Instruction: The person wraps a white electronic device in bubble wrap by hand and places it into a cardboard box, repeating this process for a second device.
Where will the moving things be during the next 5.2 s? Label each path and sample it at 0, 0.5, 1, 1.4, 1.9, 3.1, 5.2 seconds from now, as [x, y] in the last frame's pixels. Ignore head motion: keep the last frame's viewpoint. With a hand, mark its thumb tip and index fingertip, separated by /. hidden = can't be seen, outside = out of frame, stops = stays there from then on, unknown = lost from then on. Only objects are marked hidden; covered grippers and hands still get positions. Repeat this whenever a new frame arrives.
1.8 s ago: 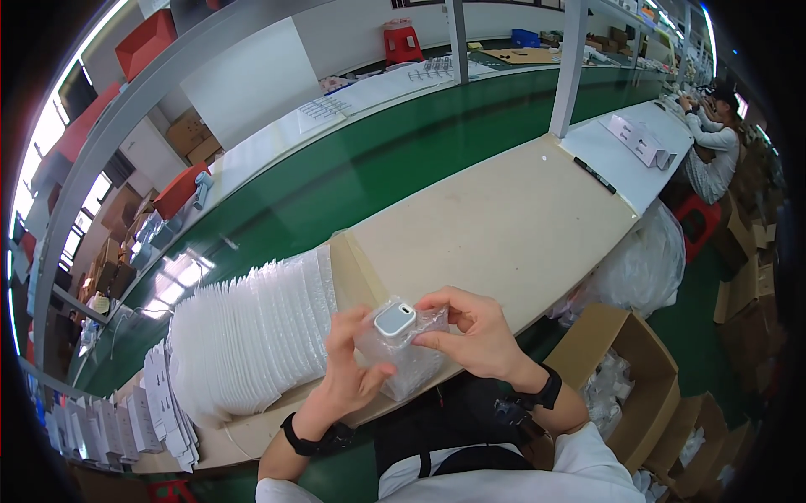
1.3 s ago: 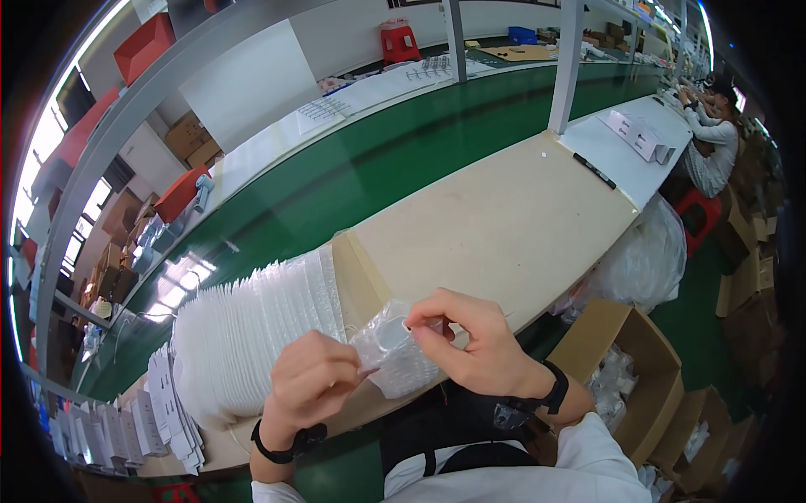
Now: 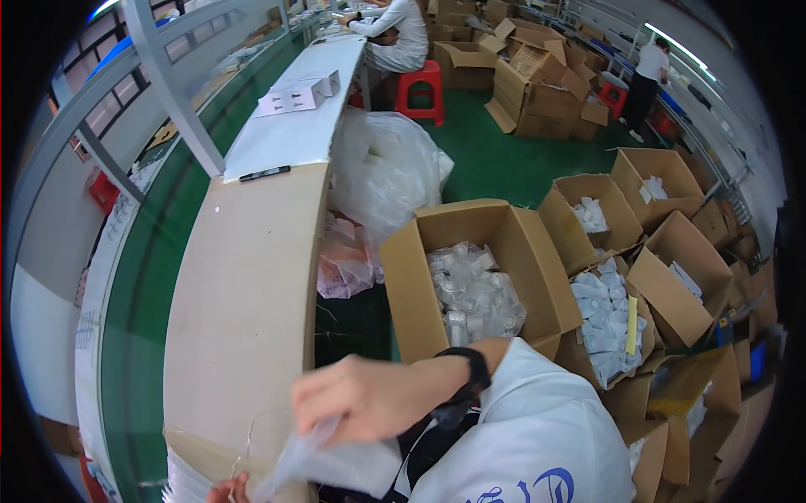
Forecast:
white device in bubble wrap bag: [338, 463] [481, 252] [492, 278] [471, 280] hidden hidden hidden
left hand: outside/[221, 484] outside [239, 496]/[232, 490] outside outside outside outside
right hand: [322, 442]/[317, 430] [497, 251]/[495, 253] [505, 290]/[504, 289] [454, 317]/[454, 319] [206, 477]/[204, 473] [145, 481]/[153, 482] unknown

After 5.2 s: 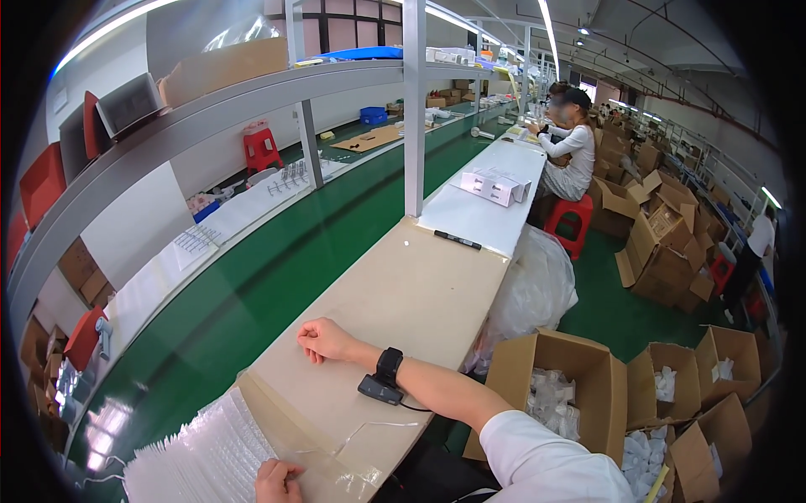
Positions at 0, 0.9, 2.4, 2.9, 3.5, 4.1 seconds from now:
left hand: [291, 482]/[297, 472] outside outside [278, 489]/[284, 480] [281, 489]/[286, 481] [283, 483]/[286, 477]

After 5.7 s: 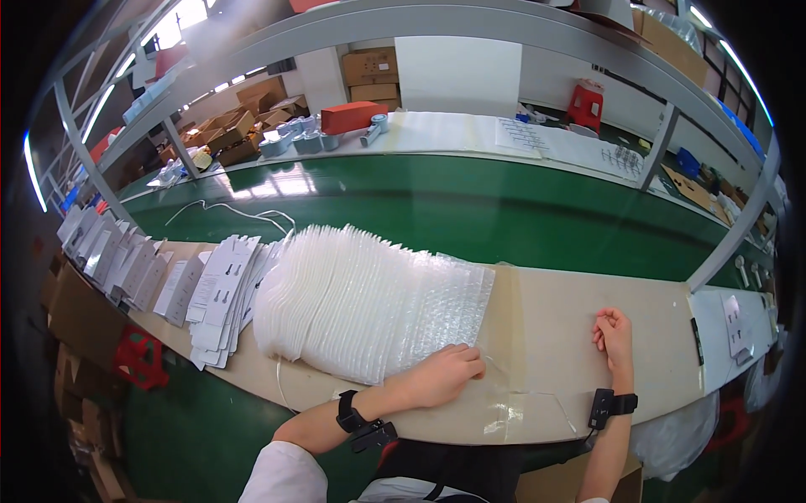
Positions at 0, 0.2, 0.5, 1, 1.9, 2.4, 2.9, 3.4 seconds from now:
left hand: [462, 380]/[478, 376] [488, 373]/[505, 369] [528, 380]/[541, 380] unknown
right hand: [601, 317]/[599, 315] [616, 316]/[615, 312] [629, 313]/[627, 310] [639, 314]/[636, 312] [638, 315]/[634, 313] [637, 316]/[634, 313] [620, 311]/[618, 308] [608, 317]/[605, 316]

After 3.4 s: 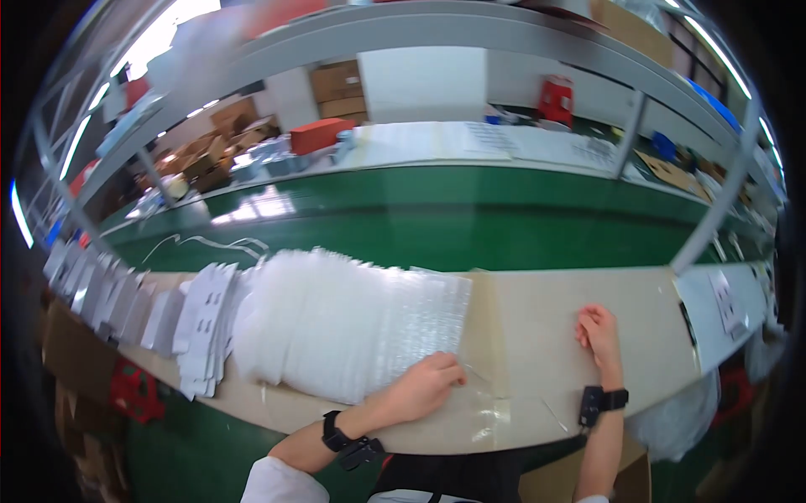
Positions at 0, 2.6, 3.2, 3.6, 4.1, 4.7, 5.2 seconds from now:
left hand: [443, 385]/[459, 380] [417, 407]/[430, 404] [469, 380]/[482, 377] [500, 375]/[509, 374] [504, 373]/[513, 371] [512, 372]/[521, 371] [513, 373]/[522, 371]

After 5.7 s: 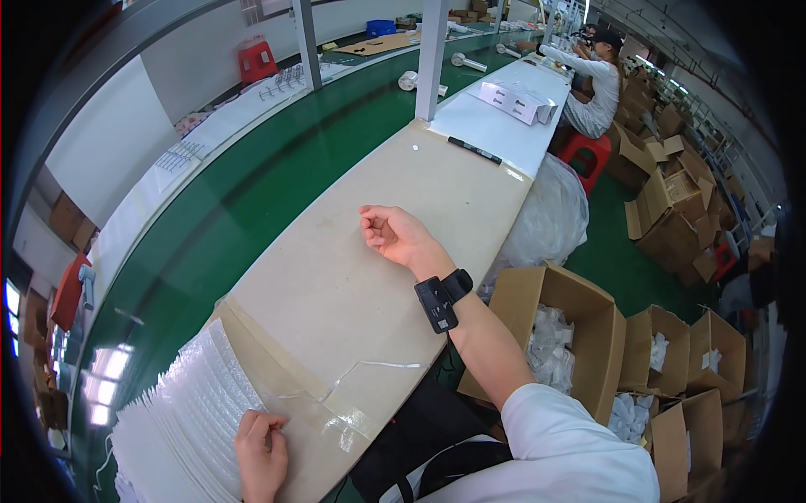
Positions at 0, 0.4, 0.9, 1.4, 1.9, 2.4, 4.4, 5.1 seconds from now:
clear bubble wrap bag: hidden hidden hidden hidden hidden hidden [201, 404] [222, 399]
left hand: [274, 433]/[279, 425] [277, 435]/[283, 427] [275, 429]/[281, 421] [271, 456]/[275, 444] [280, 460]/[284, 449] [284, 456]/[289, 445] [236, 463]/[225, 455] [250, 458]/[244, 451]
right hand: [365, 215]/[364, 212] [370, 213]/[369, 210] [366, 204]/[364, 202] [365, 210]/[362, 207] [374, 207]/[371, 206] [377, 207]/[374, 206] [325, 248]/[321, 246] [325, 248]/[321, 247]

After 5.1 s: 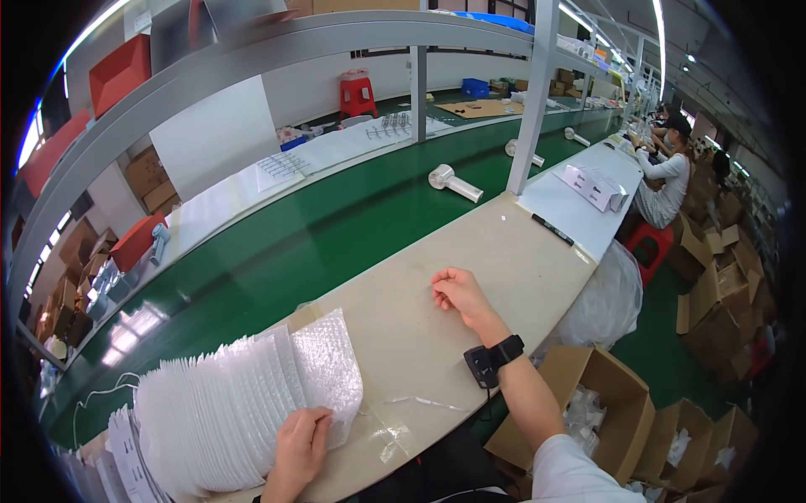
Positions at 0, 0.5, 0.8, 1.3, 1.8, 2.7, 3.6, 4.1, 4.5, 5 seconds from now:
white handheld fan device: [455, 184] [455, 184] [425, 187] [384, 262] [372, 489] [500, 455] [436, 469] [441, 455] [417, 468] [452, 461]
clear bubble wrap bag: [327, 371] [324, 362] [327, 360] [313, 398] [320, 413] [398, 409] [373, 425] [394, 413] [420, 448] [418, 446]
left hand: [330, 424]/[328, 417] [332, 417]/[336, 406] [323, 412]/[330, 400] [312, 431]/[314, 419] [333, 444]/[328, 435] [407, 453]/[419, 428] [390, 457]/[402, 431] [403, 452]/[402, 423] [410, 462]/[397, 436] [386, 453]/[382, 426]
right hand: [436, 284]/[432, 282] [452, 222]/[453, 219] [443, 202]/[455, 193] [425, 276]/[434, 256] [433, 484]/[426, 454] [499, 458]/[495, 424] [451, 469]/[458, 438] [442, 457]/[456, 428] [438, 461]/[443, 424] [429, 443]/[431, 416]

